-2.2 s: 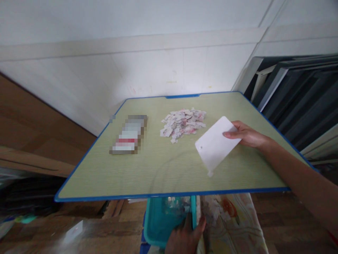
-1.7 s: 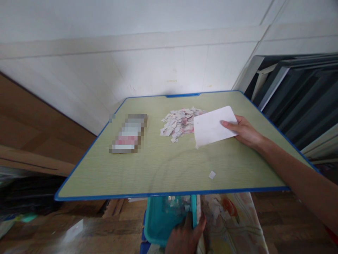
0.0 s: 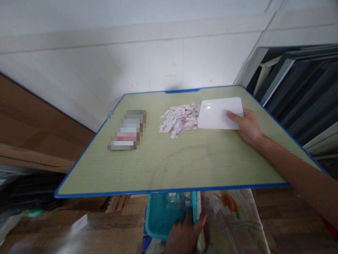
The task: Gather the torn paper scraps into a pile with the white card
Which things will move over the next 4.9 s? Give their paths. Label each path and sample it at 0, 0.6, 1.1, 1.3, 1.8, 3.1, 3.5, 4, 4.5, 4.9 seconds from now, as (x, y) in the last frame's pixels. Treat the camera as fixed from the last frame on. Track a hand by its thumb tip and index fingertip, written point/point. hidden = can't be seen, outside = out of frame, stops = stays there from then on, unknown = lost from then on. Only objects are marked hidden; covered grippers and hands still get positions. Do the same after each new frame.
white card: (220, 114) (201, 142) (194, 163) (195, 160) (211, 116) (214, 118) (211, 120) (209, 122) stops
right hand: (229, 114)/(225, 111) (213, 147)/(208, 144) (211, 166)/(209, 167) (211, 162)/(206, 161) (219, 121)/(215, 116) (223, 119)/(220, 118) (221, 120)/(218, 119) (219, 122)/(216, 120) stops

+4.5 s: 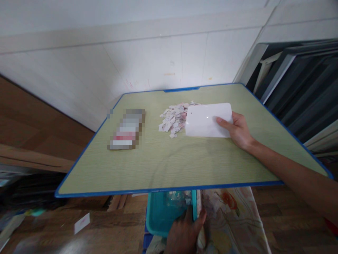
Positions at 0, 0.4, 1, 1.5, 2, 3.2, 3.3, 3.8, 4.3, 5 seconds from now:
white card: (209, 121) (208, 121) (208, 121) (208, 121) (210, 117) (212, 118) (212, 117) (209, 123) (207, 131) (204, 141)
right hand: (219, 120)/(215, 118) (218, 121)/(215, 119) (218, 121)/(215, 120) (218, 121)/(215, 120) (219, 119)/(217, 117) (221, 117)/(218, 115) (221, 117)/(219, 114) (218, 122)/(214, 121) (215, 128)/(211, 125) (215, 138)/(209, 135)

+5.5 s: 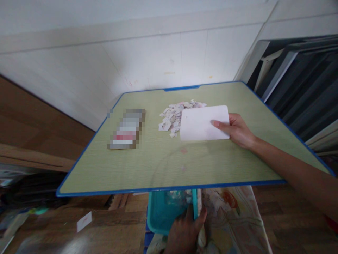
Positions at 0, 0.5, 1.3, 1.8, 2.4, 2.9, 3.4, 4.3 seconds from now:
white card: (205, 123) (203, 126) (197, 142) (199, 144) (203, 137) (213, 150) (204, 152) (194, 164)
pink paper scrap: (184, 150) (184, 150) (187, 165) (188, 164) (188, 163) (188, 163) (183, 165) (177, 183)
left hand: (194, 231)/(204, 208) (193, 230)/(205, 209) (193, 232)/(204, 209) (195, 236)/(204, 209) (195, 225)/(205, 209) (195, 222)/(207, 209) (197, 220)/(208, 207) (200, 223)/(208, 208)
right hand: (215, 125)/(211, 123) (213, 128)/(207, 126) (211, 144)/(204, 140) (213, 143)/(205, 141) (214, 137)/(209, 137) (222, 155)/(219, 154) (214, 160)/(217, 165) (206, 170)/(201, 169)

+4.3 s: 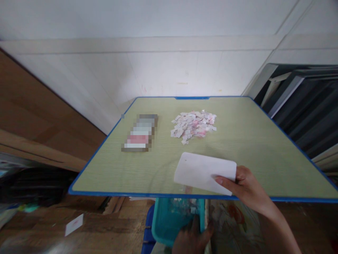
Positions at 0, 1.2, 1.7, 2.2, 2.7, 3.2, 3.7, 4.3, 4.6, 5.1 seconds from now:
white card: (205, 173) (203, 177) (204, 180) (204, 182) (205, 183) (205, 184) (210, 184) (210, 175) (216, 165) (238, 112)
pink paper scrap: (189, 190) (187, 194) (186, 197) (186, 198) (186, 198) (187, 199) hidden hidden hidden hidden
right hand: (217, 180)/(212, 179) (216, 185)/(212, 184) (217, 186)/(214, 189) (218, 189)/(214, 191) (218, 189)/(213, 190) (218, 190)/(213, 190) (222, 189)/(219, 191) (222, 183)/(219, 185) (227, 174)/(223, 173) (247, 110)/(246, 105)

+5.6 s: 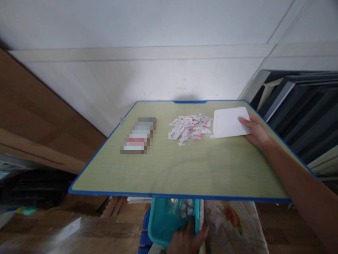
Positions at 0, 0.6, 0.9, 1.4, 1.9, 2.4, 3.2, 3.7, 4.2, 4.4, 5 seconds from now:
white card: (232, 122) (230, 120) (235, 119) (232, 123) (231, 128) (232, 126) (236, 124) (236, 129) (238, 123) (240, 120) (229, 136)
white paper scrap: (212, 137) (215, 146) (215, 146) (215, 146) (215, 146) (215, 146) (215, 146) (220, 151) (217, 148) (217, 148) (223, 159)
white paper scrap: hidden hidden (212, 142) (212, 142) (214, 146) (214, 143) (214, 143) (214, 143) (214, 143) (214, 143) (218, 160)
left hand: (193, 237)/(206, 224) (194, 237)/(206, 223) (194, 238)/(207, 223) (195, 238)/(207, 224) (196, 239)/(207, 224) (195, 240)/(207, 224) (196, 245)/(208, 225) (195, 250)/(207, 225) stops
right hand: (239, 119)/(237, 116) (240, 118)/(238, 114) (243, 117)/(242, 112) (239, 121)/(236, 117) (239, 123)/(235, 120) (239, 123)/(236, 118) (243, 122)/(241, 117) (242, 123)/(239, 119) (246, 121)/(244, 117) (247, 119)/(245, 113) (235, 130)/(231, 127)

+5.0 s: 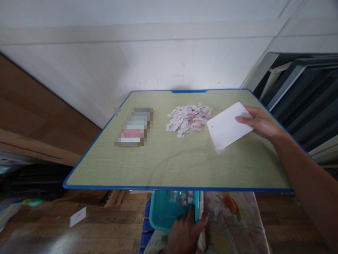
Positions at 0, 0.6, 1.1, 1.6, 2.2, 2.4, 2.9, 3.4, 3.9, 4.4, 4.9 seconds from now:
white card: (230, 126) (227, 154) (238, 125) (231, 130) (225, 154) (229, 159) (236, 115) (236, 114) (215, 129) (202, 139) (197, 141)
white paper scrap: (222, 150) (233, 187) (233, 187) (233, 187) (232, 190) hidden hidden hidden hidden hidden hidden
white paper scrap: (218, 152) (220, 150) (222, 148) (224, 159) (229, 186) (227, 195) hidden hidden hidden hidden hidden
right hand: (237, 120)/(233, 117) (232, 140)/(222, 137) (243, 118)/(238, 112) (237, 123)/(230, 119) (231, 142)/(220, 138) (233, 144)/(223, 140) (243, 113)/(238, 107) (244, 112)/(240, 107) (224, 124)/(219, 120) (213, 134)/(207, 130) (210, 139)/(205, 134)

